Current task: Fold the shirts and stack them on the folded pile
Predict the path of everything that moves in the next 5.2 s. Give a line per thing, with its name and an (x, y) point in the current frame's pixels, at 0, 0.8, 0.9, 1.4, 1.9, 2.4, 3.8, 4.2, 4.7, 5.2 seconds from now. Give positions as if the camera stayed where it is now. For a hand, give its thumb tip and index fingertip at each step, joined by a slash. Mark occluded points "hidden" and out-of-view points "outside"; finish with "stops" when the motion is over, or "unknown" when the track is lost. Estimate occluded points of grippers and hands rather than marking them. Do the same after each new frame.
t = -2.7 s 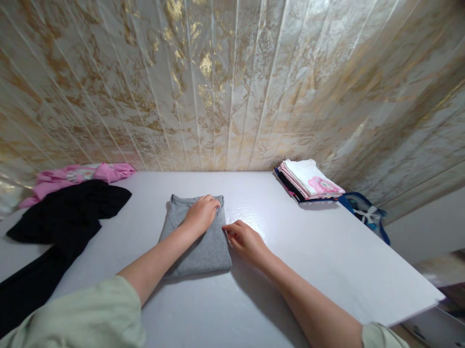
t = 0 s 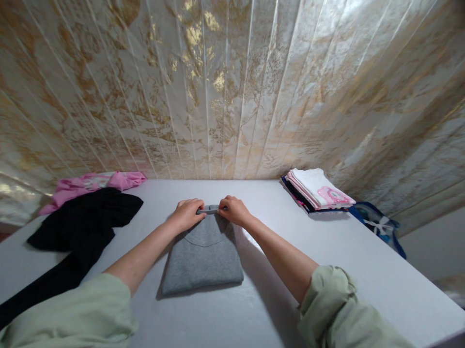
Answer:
gray shirt: (203, 250) (204, 246) (205, 246) (208, 246) (207, 243) stops
left hand: (204, 215)/(203, 214) (200, 207)/(201, 208) (200, 206)/(201, 207) (212, 233)/(209, 220) (224, 257)/(219, 236) (223, 263)/(221, 239) (218, 305)/(218, 266) (219, 310)/(220, 270) (177, 212)/(178, 208) (190, 208)/(184, 208)
right hand: (219, 212)/(219, 210) (220, 206)/(219, 206) (220, 205)/(219, 205) (212, 208)/(208, 205) (205, 210)/(206, 209) (206, 206)/(205, 206) (210, 222)/(204, 211) (198, 242)/(193, 226) (234, 208)/(228, 200) (231, 210)/(230, 208)

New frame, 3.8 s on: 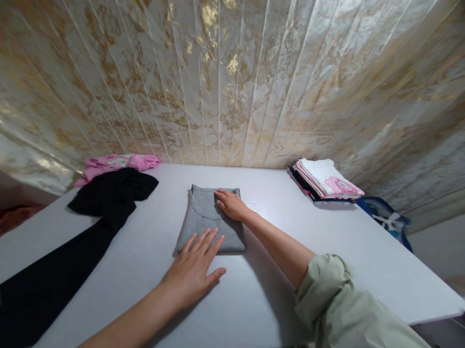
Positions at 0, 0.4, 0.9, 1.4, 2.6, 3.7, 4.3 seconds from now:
left hand: (223, 268)/(224, 238) (224, 271)/(226, 241) (189, 191)/(189, 188) (200, 188)/(195, 189) (201, 187)/(196, 189) (199, 181)/(197, 183) (197, 195)/(194, 187)
right hand: (218, 202)/(213, 192) (207, 217)/(203, 204) (241, 192)/(235, 185) (237, 193)/(236, 192) (232, 191)/(236, 193) (235, 187)/(234, 190) (235, 198)/(238, 188)

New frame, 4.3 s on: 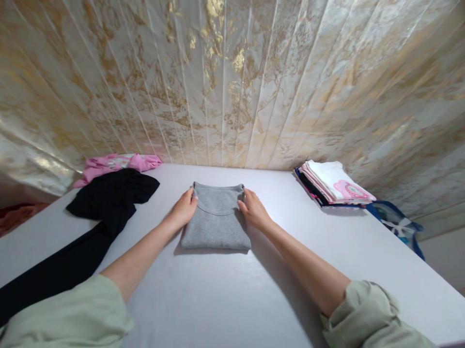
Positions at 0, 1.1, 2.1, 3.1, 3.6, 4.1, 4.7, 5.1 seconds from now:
gray shirt: (217, 217) (213, 217) (218, 224) (217, 226) (217, 226) (218, 226) (215, 228) (215, 229)
left hand: (199, 198)/(196, 189) (228, 270)/(230, 241) (197, 190)/(195, 189) (202, 190)/(201, 190) (205, 188)/(201, 192) (202, 187)/(200, 195) (199, 189)/(200, 188) (202, 189)/(200, 193)
right hand: (239, 202)/(242, 191) (215, 220)/(213, 207) (245, 194)/(246, 192) (244, 192)/(244, 196) (240, 191)/(243, 192) (241, 189)/(243, 184) (206, 189)/(204, 190) (206, 193)/(205, 184)

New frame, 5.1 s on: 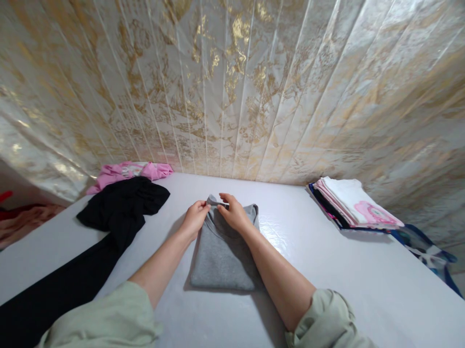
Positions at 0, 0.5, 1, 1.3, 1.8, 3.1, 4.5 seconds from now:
gray shirt: (226, 247) (225, 248) (225, 248) (226, 248) (224, 247) (232, 244) (235, 247)
left hand: (214, 203)/(211, 206) (221, 212)/(217, 211) (218, 205)/(217, 204) (217, 206)/(217, 202) (208, 212)/(206, 206) (235, 219)/(236, 209) (251, 210)/(252, 205)
right hand: (218, 206)/(217, 197) (222, 204)/(221, 204) (219, 204)/(220, 197) (219, 204)/(219, 196) (217, 209)/(218, 201) (270, 206)/(265, 204) (258, 215)/(255, 215)

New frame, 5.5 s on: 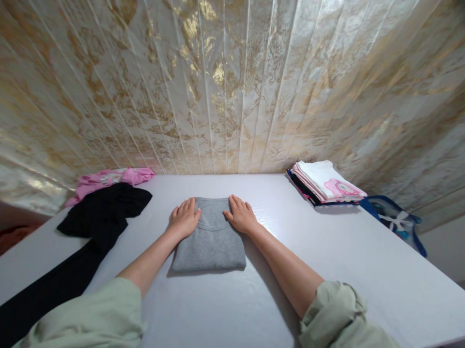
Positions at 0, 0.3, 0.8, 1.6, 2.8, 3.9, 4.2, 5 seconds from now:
gray shirt: (211, 234) (211, 234) (208, 235) (210, 238) (214, 254) (215, 250) (211, 251) (193, 252)
left hand: (198, 210)/(195, 200) (174, 210)/(176, 210) (185, 248)/(176, 255) (190, 258)/(181, 262) (193, 274)/(189, 254) (242, 294)/(229, 254) (236, 298)/(223, 258) (176, 275)/(183, 266)
right hand: (224, 212)/(228, 198) (242, 201)/(242, 193) (241, 250)/(241, 239) (236, 258)/(244, 258) (253, 265)/(251, 242) (238, 242)/(244, 225) (234, 238)/(234, 216) (186, 272)/(189, 251)

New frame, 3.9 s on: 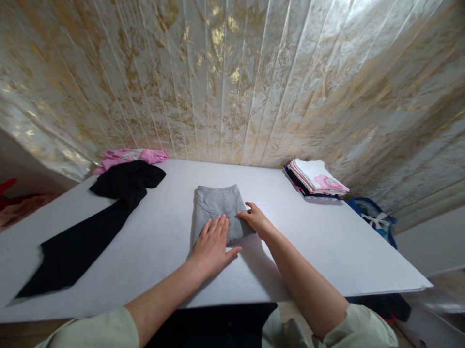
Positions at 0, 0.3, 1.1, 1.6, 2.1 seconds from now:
gray shirt: (220, 215) (218, 213) (207, 209) (214, 211) (225, 201)
left hand: (239, 247)/(230, 221) (235, 247)/(226, 222) (191, 225)/(195, 222) (204, 211)/(212, 216) (218, 201)/(223, 208)
right hand: (238, 212)/(243, 203) (235, 209)/(237, 193) (198, 224)/(200, 212) (210, 220)/(218, 216) (228, 206)/(228, 203)

